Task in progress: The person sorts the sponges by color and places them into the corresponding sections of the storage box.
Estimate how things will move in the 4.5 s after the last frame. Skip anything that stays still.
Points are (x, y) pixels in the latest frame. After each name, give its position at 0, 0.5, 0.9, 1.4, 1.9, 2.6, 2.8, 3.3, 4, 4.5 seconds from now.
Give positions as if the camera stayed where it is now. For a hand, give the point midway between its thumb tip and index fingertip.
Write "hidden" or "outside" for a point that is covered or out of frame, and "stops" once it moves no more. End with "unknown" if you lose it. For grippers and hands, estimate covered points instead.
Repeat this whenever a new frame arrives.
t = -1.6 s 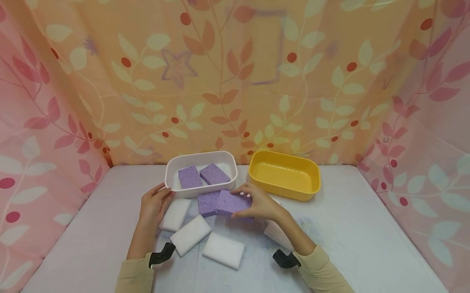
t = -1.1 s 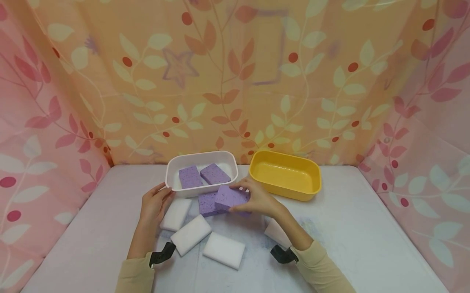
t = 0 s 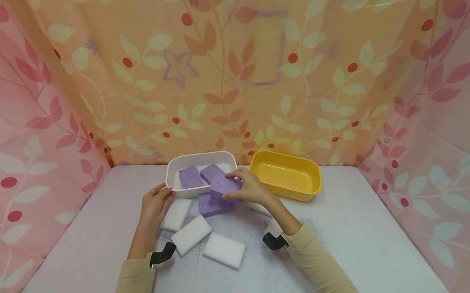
purple sponge: (225, 187) (222, 180) (220, 175) (218, 171) (216, 167) (212, 166) (211, 167) (210, 170) stops
right hand: (223, 188) (220, 182) (218, 175) (216, 170) (214, 166) (209, 165) (209, 167) (209, 167) (210, 168) (212, 170)

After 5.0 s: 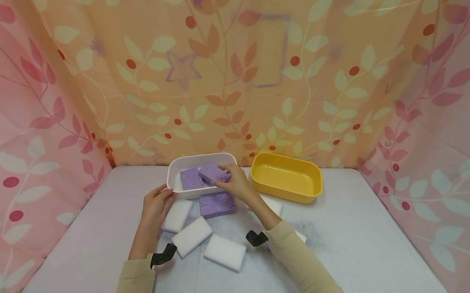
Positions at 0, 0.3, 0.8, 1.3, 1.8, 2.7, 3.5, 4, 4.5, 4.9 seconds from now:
right hand: (214, 175) (214, 178) (216, 187) (217, 195) (218, 199) (221, 205) stops

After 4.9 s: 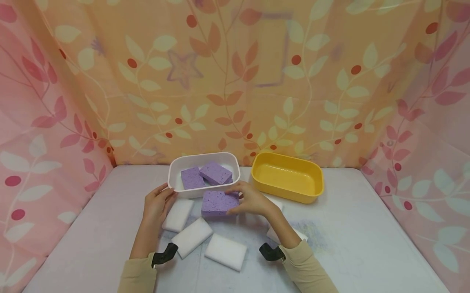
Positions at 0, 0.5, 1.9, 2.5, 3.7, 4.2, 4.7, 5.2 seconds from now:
purple sponge: (220, 202) (220, 198) (206, 183) (197, 176) (191, 175) stops
right hand: (224, 204) (225, 200) (210, 185) (201, 179) (193, 178) (192, 178) (192, 176) (194, 174)

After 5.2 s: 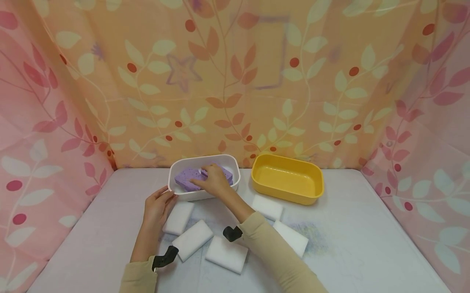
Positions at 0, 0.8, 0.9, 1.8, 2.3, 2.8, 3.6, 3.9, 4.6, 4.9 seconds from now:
right hand: (194, 176) (201, 176) (203, 176) (213, 188) (219, 195) (229, 190) (248, 177) (257, 173) (272, 168) (278, 168)

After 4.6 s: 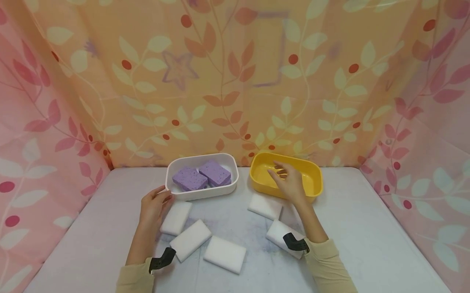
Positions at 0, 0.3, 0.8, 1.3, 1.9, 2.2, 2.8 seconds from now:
left hand: (165, 190) (167, 191) (165, 193) (166, 196) (171, 201) (175, 203) unknown
right hand: (271, 167) (277, 167) (288, 167) (301, 168) (314, 170) (321, 172) unknown

